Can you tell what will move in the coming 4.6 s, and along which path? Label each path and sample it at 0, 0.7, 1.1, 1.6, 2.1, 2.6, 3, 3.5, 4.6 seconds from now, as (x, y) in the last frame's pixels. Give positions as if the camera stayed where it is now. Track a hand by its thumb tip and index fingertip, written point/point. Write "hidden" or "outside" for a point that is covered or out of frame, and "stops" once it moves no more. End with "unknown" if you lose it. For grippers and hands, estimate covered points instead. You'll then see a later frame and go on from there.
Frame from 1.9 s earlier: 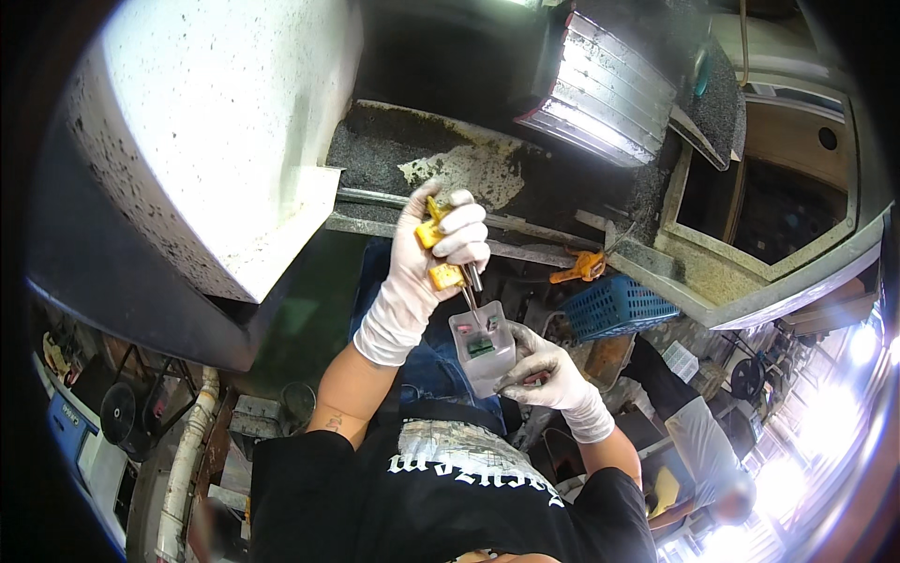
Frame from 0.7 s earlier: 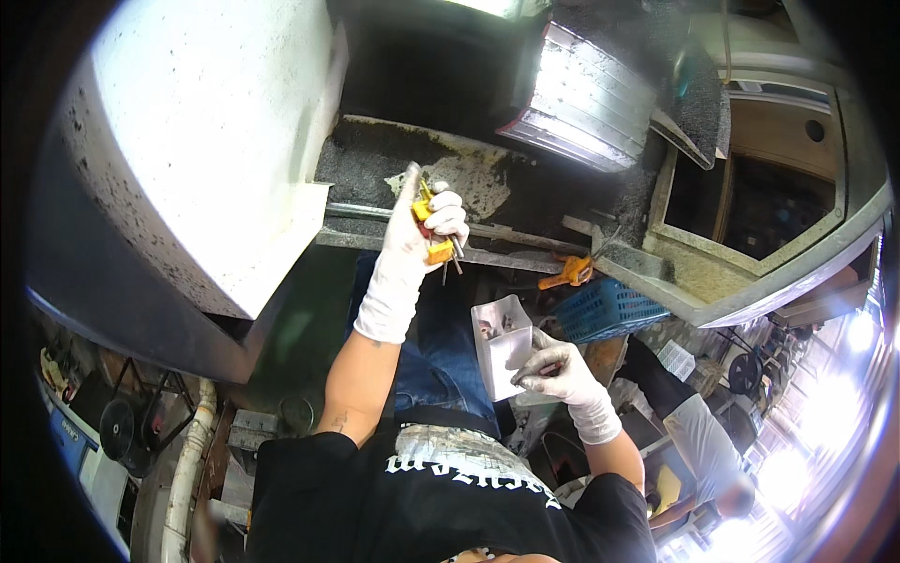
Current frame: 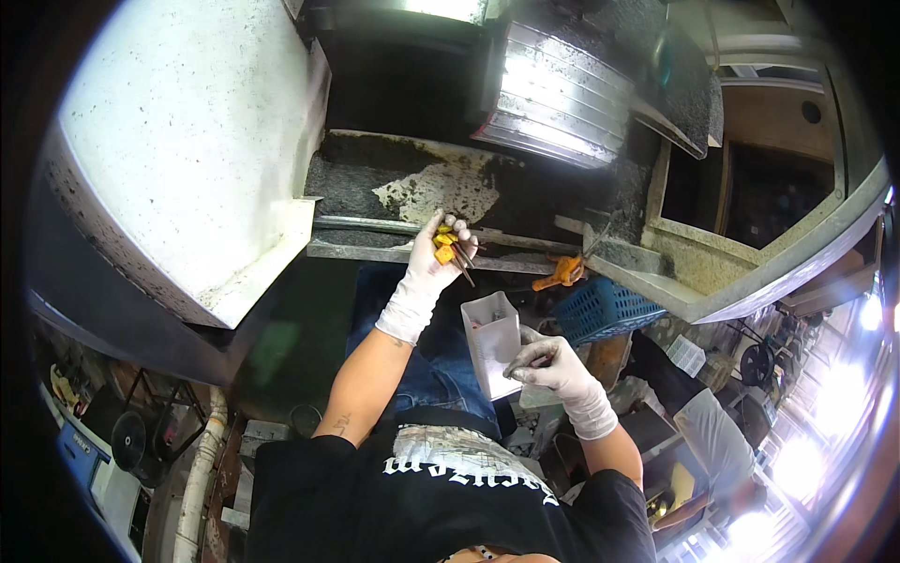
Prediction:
translucent plastic box: (494, 345) (482, 344) (485, 338) (487, 342) (488, 342) (491, 343) (492, 344) (501, 347) (471, 316)
bunch of yellow and red flag-handled keys: (449, 249) (449, 282) (448, 285) (446, 294) (443, 301) (444, 298) (445, 297) (432, 279) (427, 272)
left hand: (439, 210)/(448, 221) (461, 244)/(450, 270) (461, 248)/(457, 272) (464, 258)/(458, 282) (460, 262)/(457, 287) (459, 260)/(457, 284) (460, 260)/(458, 285) (436, 236)/(433, 259) (425, 220)/(427, 254)
right hand: (515, 381)/(509, 369) (510, 361)/(504, 364) (510, 354)/(504, 356) (507, 365)/(503, 363) (509, 372)/(503, 366) (510, 370)/(507, 365) (509, 371)/(508, 368) (515, 383)/(511, 371) (481, 361)/(482, 347)

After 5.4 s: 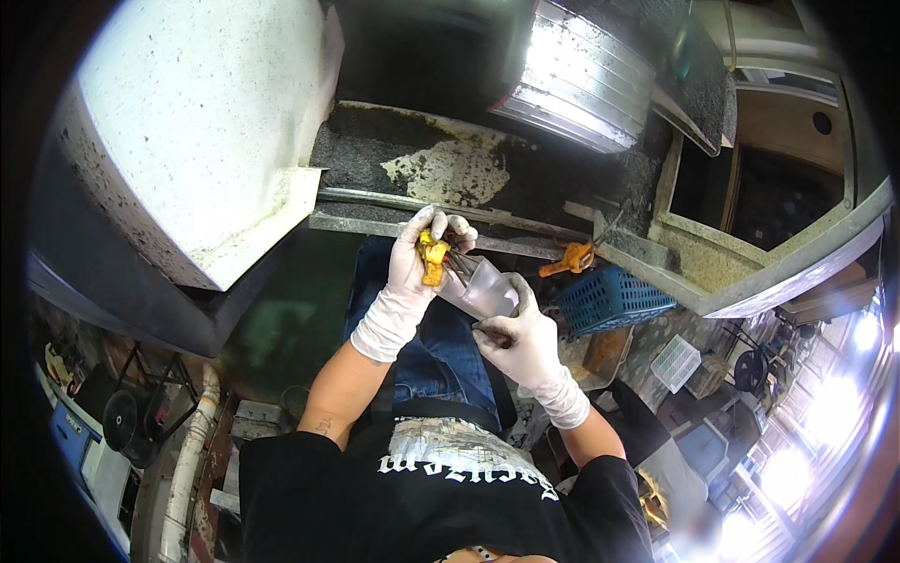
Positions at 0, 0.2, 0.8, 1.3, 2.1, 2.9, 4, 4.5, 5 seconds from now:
bunch of yellow and red flag-handled keys: (435, 258) (433, 258) (438, 253) (450, 259) (452, 269) (455, 276) (453, 290) (455, 287) (456, 283)
left hand: (423, 208)/(431, 238) (420, 210)/(431, 238) (424, 209)/(447, 219) (431, 218)/(464, 232) (416, 201)/(426, 238) (417, 208)/(445, 202) (438, 228)/(464, 236) (413, 211)/(428, 204) (448, 249)/(451, 237)

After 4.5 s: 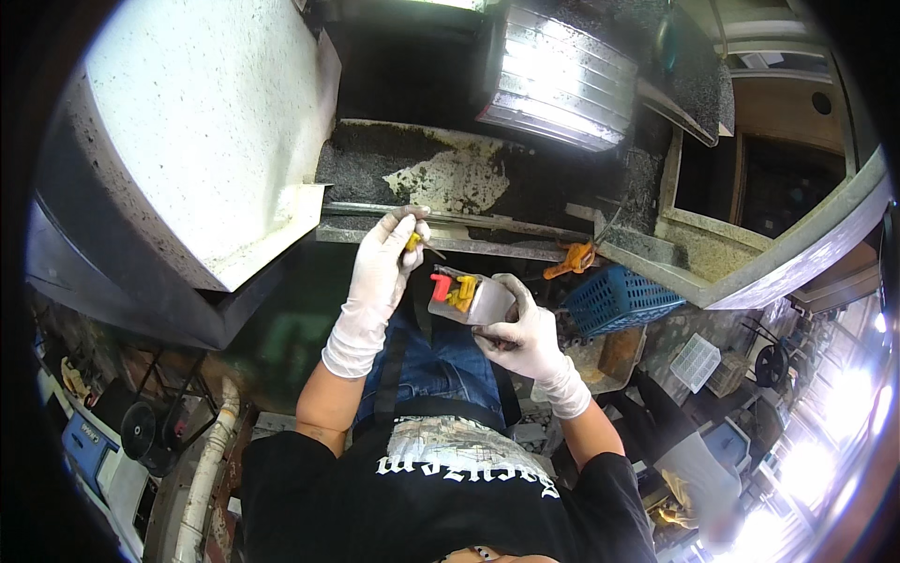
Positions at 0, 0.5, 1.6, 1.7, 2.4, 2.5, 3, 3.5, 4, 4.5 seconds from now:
translucent plastic box: (472, 300) (473, 297) (500, 295) (500, 297) (495, 287) (494, 284) (494, 282) (492, 289) (479, 294) (503, 291)
bunch of yellow and red flag-handled keys: (456, 291) (456, 287) (499, 288) (499, 290) (495, 279) (491, 275) (485, 271) (479, 276) (473, 282) (499, 286)
small carbide cutting insert: hidden hidden (433, 278) (434, 278) (451, 285) (456, 284) (468, 281) hidden hidden hidden
left hand: (409, 220)/(424, 212) (440, 253)/(442, 241) (426, 242)/(452, 219) (426, 238)/(454, 215) (435, 241)/(464, 204) (450, 259)/(467, 202) (475, 282)/(510, 251) (474, 296)/(529, 282) (469, 307)/(519, 285) (505, 341)/(496, 238)
right hand: (484, 341)/(484, 331) (482, 338)/(483, 328) (495, 338)/(504, 331) (495, 339)/(504, 332) (491, 329)/(497, 322) (487, 325)/(493, 317) (481, 317)/(491, 313) (473, 321)/(484, 314) (474, 324)/(485, 318) (487, 338)/(498, 327)

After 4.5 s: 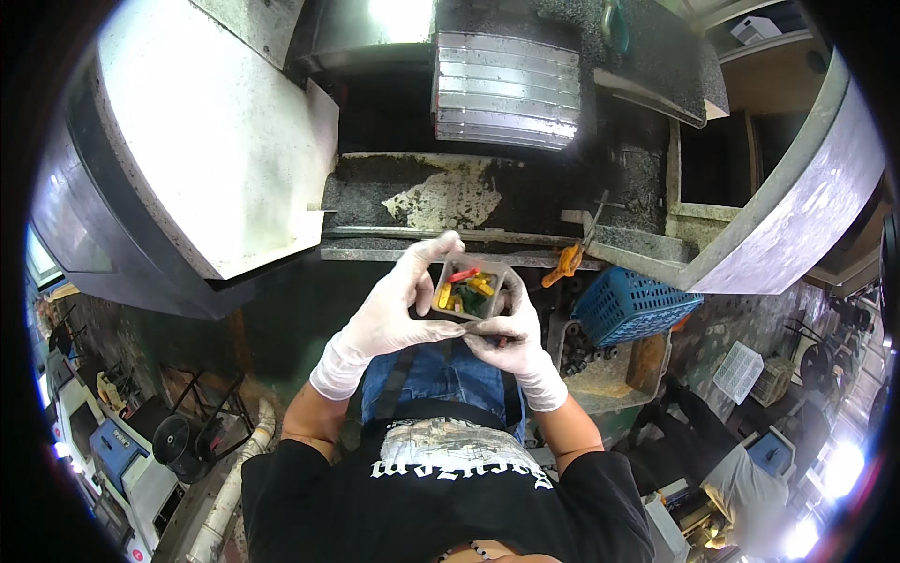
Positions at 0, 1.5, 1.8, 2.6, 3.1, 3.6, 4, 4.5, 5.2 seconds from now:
translucent plastic box: (468, 290) (460, 197) (456, 165) (459, 157) (465, 161) (464, 202) (428, 179) (445, 192) (449, 193)
bunch of yellow and red flag-handled keys: (464, 286) (465, 193) hidden hidden hidden (466, 200) (431, 177) (448, 191) (452, 190)
left hand: (462, 334)/(452, 239) (455, 223)/(438, 186) (461, 184)/(434, 141) (467, 174)/(452, 159) (479, 182)/(455, 166) (467, 226)/(450, 190) (439, 196)/(424, 164) (445, 213)/(432, 175) (405, 210)/(390, 185)
right hand: (464, 340)/(472, 327) (533, 269)/(533, 263) (529, 272)/(529, 265) (487, 212)/(487, 205) (468, 137)/(476, 125) (458, 227)/(463, 221) (506, 269)/(508, 262) (511, 286)/(513, 282) (511, 275)/(509, 269)

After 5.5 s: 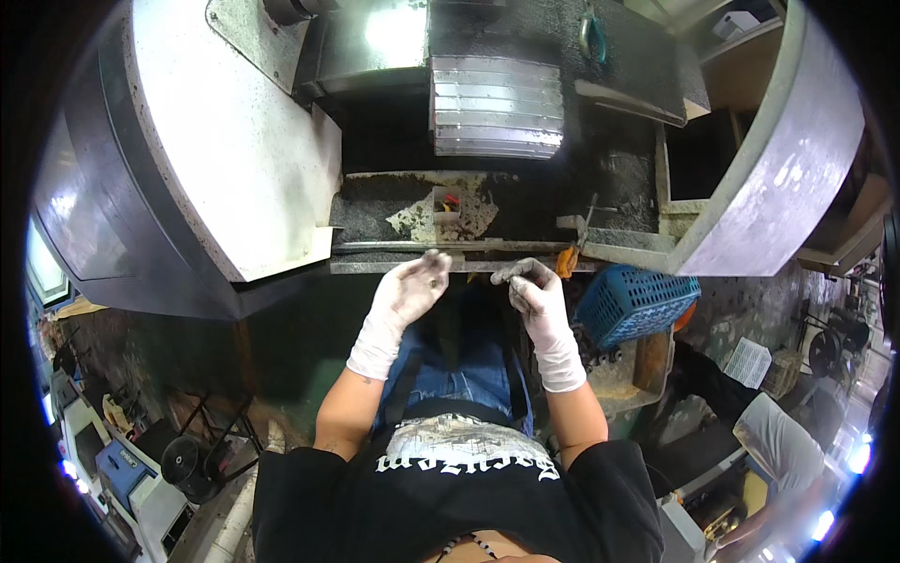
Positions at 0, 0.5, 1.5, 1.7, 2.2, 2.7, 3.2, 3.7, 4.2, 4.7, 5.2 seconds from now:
red flag-handled Torx key: hidden hidden (597, 370) (595, 371) (568, 367) (556, 349) (553, 344) (560, 346) (553, 340) (555, 352) (582, 350)
small carbide cutting insert: (433, 283) (515, 290) (520, 318) (517, 319) (496, 328) (494, 324) (499, 322) (502, 322) (497, 308) (512, 324) (528, 324)
left hand: (417, 260)/(432, 254) (500, 272)/(540, 264) (511, 326)/(535, 289) (511, 334)/(531, 291) (493, 340)/(500, 306) (493, 338)/(494, 317) (497, 331)/(491, 319) (504, 330)/(496, 315) (495, 322)/(495, 298) (503, 338)/(505, 317) (521, 337)/(522, 315)
right hand: (511, 282)/(513, 277) (560, 322)/(561, 308) (549, 356)/(559, 343) (546, 358)/(556, 344) (519, 345)/(529, 335) (505, 333)/(513, 318) (507, 327)/(507, 317) (517, 328)/(518, 321) (612, 291)/(587, 256) (634, 335)/(613, 289) (634, 339)/(614, 298)

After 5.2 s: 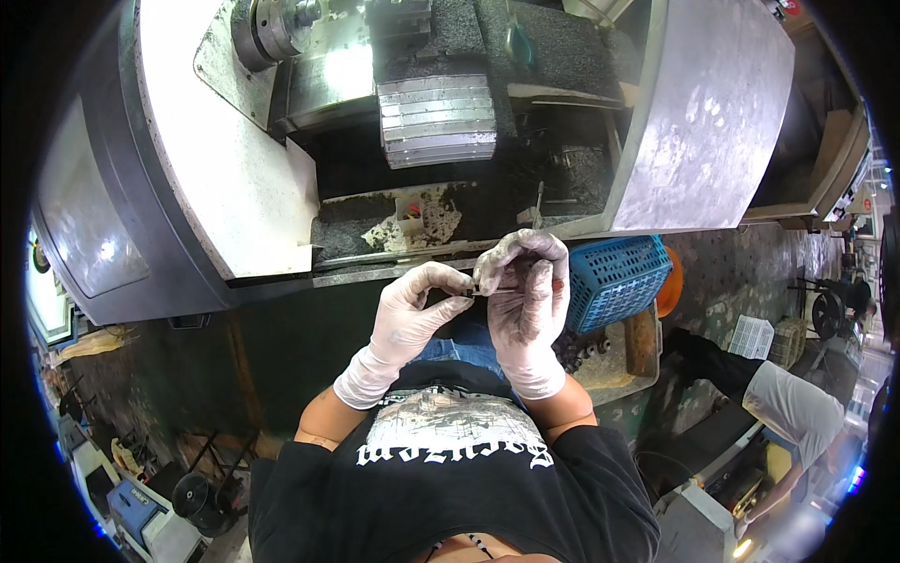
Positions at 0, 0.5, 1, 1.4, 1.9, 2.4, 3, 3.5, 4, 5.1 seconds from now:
red flag-handled Torx key: (502, 290) (429, 250) (414, 254) (323, 320) (252, 355) (228, 373) (227, 377) (206, 391) (138, 348) (401, 150)
small carbide cutting insert: (471, 291) (437, 281) (414, 274) hidden hidden hidden hidden hidden hidden (383, 169)
orange air blow gun: (525, 249) (525, 249) (522, 243) (404, 57) outside outside outside outside (539, 226) (503, 260)
left hand: (466, 305)/(465, 284) (443, 291)/(446, 287) (406, 281)/(409, 279) (322, 343)/(323, 341) (261, 372)/(264, 369) (240, 385)/(243, 382) (239, 386)/(240, 382) (217, 395)/(219, 390) (172, 338)/(187, 328) (376, 170)/(381, 157)
right hand: (551, 273)/(524, 239) (464, 257)/(454, 231) (507, 257)/(525, 240) (401, 81)/(400, 59) outside outside outside outside (528, 229)/(547, 208) (407, 135)/(402, 120)

